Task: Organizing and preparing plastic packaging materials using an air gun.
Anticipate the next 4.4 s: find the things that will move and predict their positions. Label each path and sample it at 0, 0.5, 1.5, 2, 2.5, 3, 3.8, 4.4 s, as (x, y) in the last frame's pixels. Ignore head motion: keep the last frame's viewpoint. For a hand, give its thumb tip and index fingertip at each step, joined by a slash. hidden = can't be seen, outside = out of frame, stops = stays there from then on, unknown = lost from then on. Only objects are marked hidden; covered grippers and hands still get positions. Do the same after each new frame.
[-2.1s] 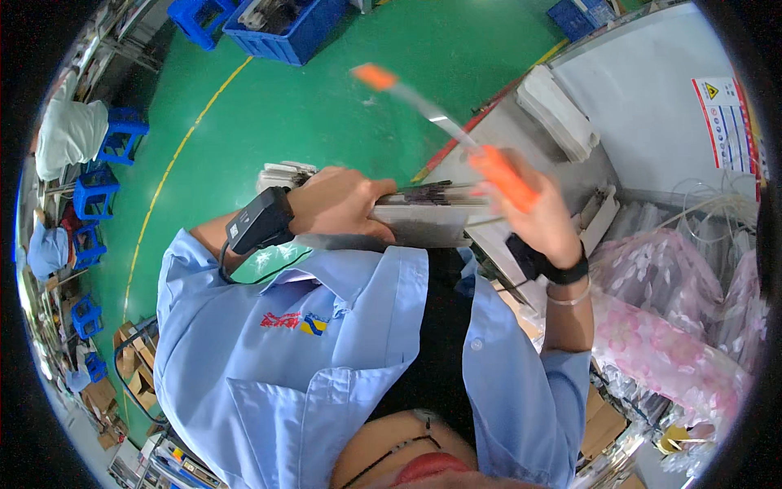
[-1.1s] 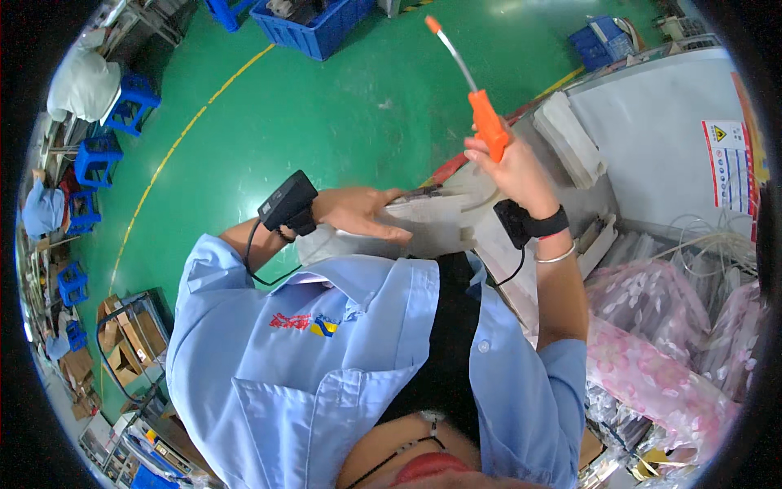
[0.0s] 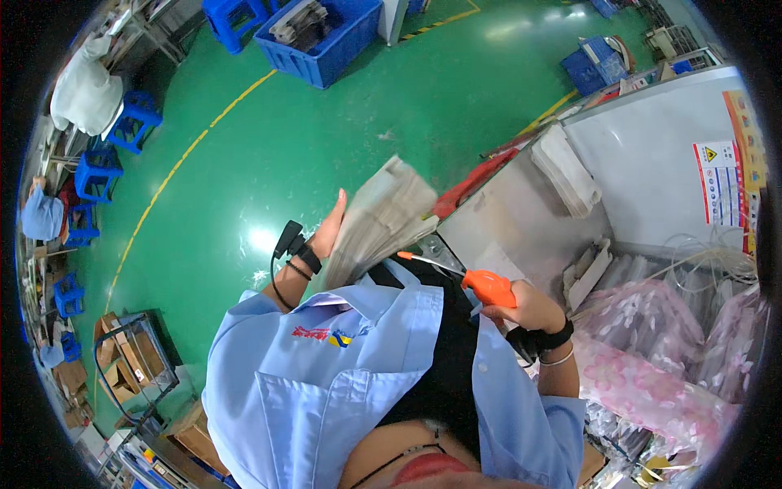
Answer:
orange air blow gun: (483, 285) (453, 290) (473, 299) (474, 323) (480, 310) (466, 299) (479, 317) (481, 312)
left hand: (344, 194)/(379, 206) (355, 194)/(360, 205) unknown
right hand: (484, 307)/(492, 301) (453, 320)/(458, 320) (452, 322)/(454, 322) (469, 350)/(475, 351) (467, 333)/(474, 330) (460, 328)/(462, 328) (461, 336)/(465, 342) (461, 329)/(459, 332)

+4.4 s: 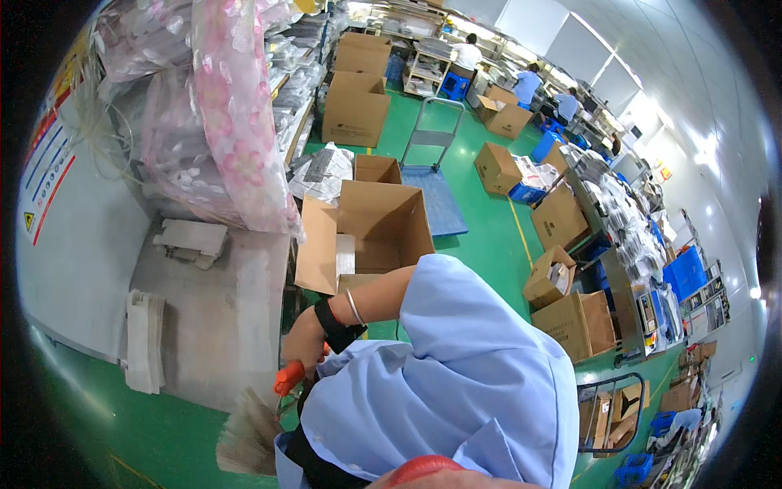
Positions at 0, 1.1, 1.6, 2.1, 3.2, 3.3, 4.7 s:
orange air blow gun: (288, 378) (288, 375) (273, 380) (281, 378) (272, 366) (270, 364) (250, 375)
stack of translucent plastic sheets: hidden hidden hidden hidden (309, 442) (311, 444) outside
right hand: (314, 384)/(317, 373) (299, 365)/(293, 357) (300, 377)/(292, 367) (297, 371)/(290, 362) (292, 363)/(287, 355) (291, 362)/(287, 355) (276, 375)/(271, 371)

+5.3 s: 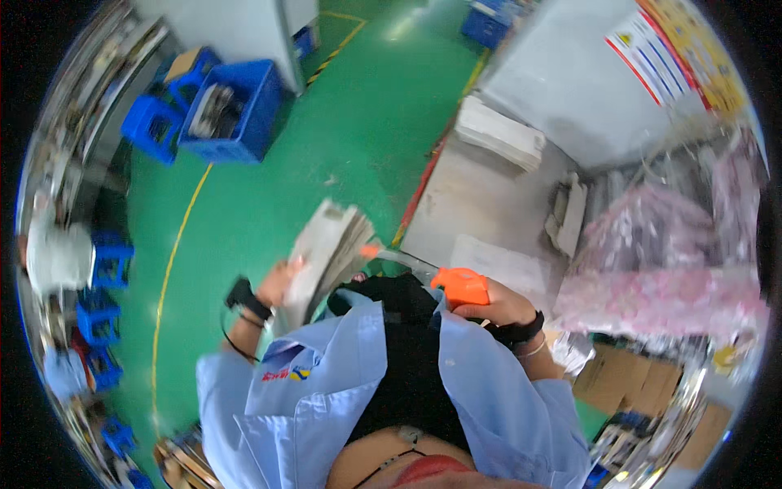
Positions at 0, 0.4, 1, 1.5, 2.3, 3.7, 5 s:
orange air blow gun: (455, 284) (451, 281) (516, 270) (541, 271) (526, 287) (524, 320) (527, 308)
stack of translucent plastic sheets: (324, 263) (354, 253) (421, 234) (490, 173) (520, 130) stops
stack of translucent plastic sheets: (569, 216) (569, 216) (569, 216) (569, 216) (569, 216) (567, 215) (503, 198)
left hand: (305, 263)/(313, 268) (316, 238)/(349, 248) (389, 219)/(403, 232) (488, 164)/(480, 161) (492, 148)/(525, 133) (566, 226)/(560, 222) (503, 212)/(495, 186)
right hand: (453, 312)/(450, 298) (455, 314)/(460, 312) (521, 291)/(524, 296) (543, 288)/(539, 295) (527, 296)/(520, 305) (521, 326)/(514, 335) (524, 317)/(519, 325)

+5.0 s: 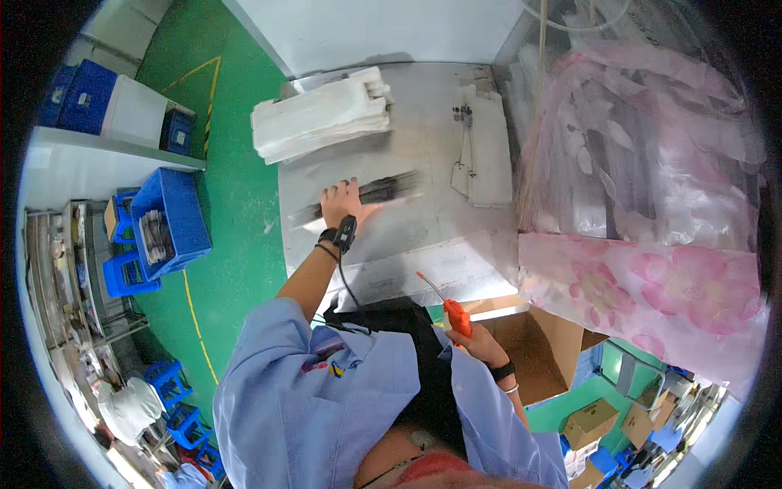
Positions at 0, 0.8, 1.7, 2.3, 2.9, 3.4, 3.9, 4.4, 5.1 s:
orange air blow gun: (456, 314) (478, 217) (440, 192) (439, 192) (445, 192) (449, 224) (312, 384) (301, 394) (293, 385)
stack of translucent plastic sheets: (360, 197) (360, 219) (348, 212) (346, 206) (350, 203) (259, 320) (264, 371) (250, 371) (253, 365)
left hand: (379, 204)/(352, 182) (370, 227)/(342, 203) (299, 236)/(287, 205) (325, 228)/(296, 183) (367, 211)/(350, 195) (241, 315)/(253, 305) (256, 365)/(278, 358) (244, 361)/(270, 359) (247, 356)/(270, 355)
right hand: (448, 333)/(453, 337) (461, 232)/(461, 239) (407, 216)/(399, 199) (385, 215)/(385, 199) (457, 205)/(460, 182) (448, 237)/(444, 241) (323, 399)/(323, 387) (311, 413)/(319, 397) (306, 409)/(316, 394)

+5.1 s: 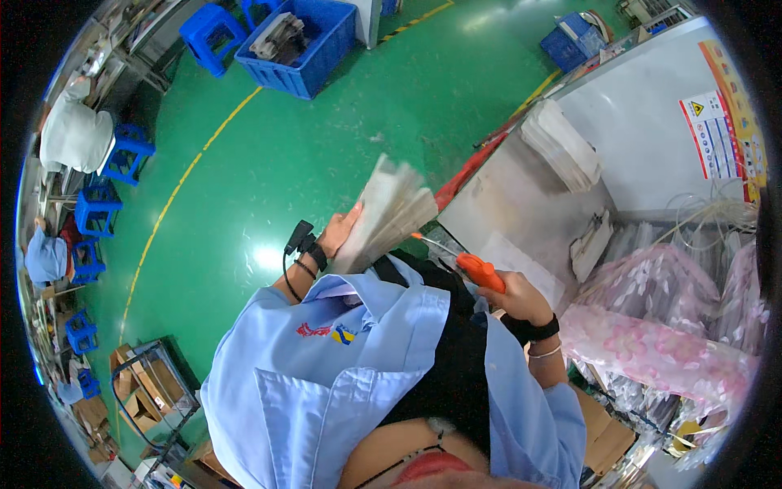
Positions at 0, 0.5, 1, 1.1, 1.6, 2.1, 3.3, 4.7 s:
orange air blow gun: (475, 269) (479, 265) (483, 256) (482, 266) (480, 257) (478, 273) (482, 286) (474, 276)
stack of translucent plastic sheets: (381, 219) (381, 215) (385, 216) (386, 214) (380, 207) (376, 211) (378, 228) (378, 201)
left hand: (358, 205)/(363, 227) (358, 199)/(361, 221) (360, 192)/(367, 217) (359, 189)/(368, 215) (365, 200)/(377, 194) (357, 202)/(373, 199) (385, 220)/(381, 230) (353, 196)/(371, 196)
right hand: (478, 298)/(484, 291) (483, 289)/(489, 288) (485, 282)/(492, 280) (485, 286)/(491, 282) (485, 283)/(491, 279) (484, 288)/(485, 281) (488, 313)/(481, 295) (480, 296)/(484, 288)

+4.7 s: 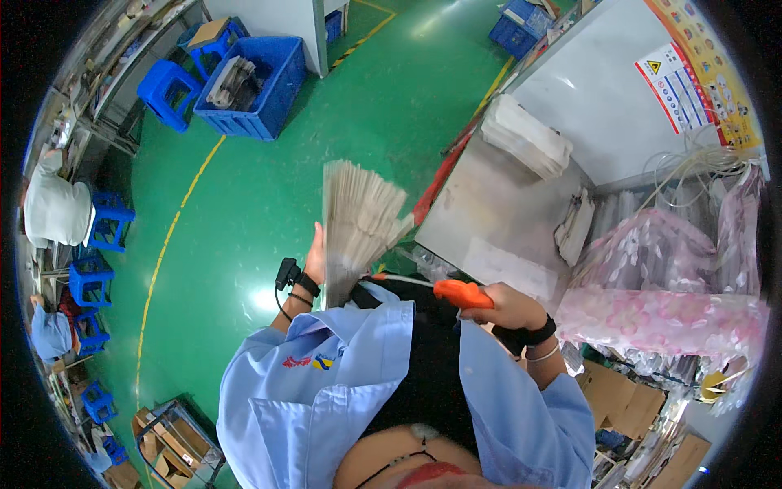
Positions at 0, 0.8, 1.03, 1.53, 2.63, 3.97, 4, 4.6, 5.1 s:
orange air blow gun: (456, 292) (460, 291) (461, 294) (464, 288) (466, 280) (466, 281) (465, 281) (462, 273) (456, 283)
stack of translucent plastic sheets: (354, 232) (357, 231) (360, 231) (360, 233) (369, 239) (360, 235) (360, 236) (355, 235) (348, 230)
left hand: (329, 233)/(347, 228) (325, 230)/(347, 227) (323, 224)/(353, 222) (325, 224)/(354, 224) (336, 225)/(348, 241) (329, 226)/(354, 226) (328, 227)/(354, 227) (322, 225)/(350, 226) (316, 218)/(347, 218)

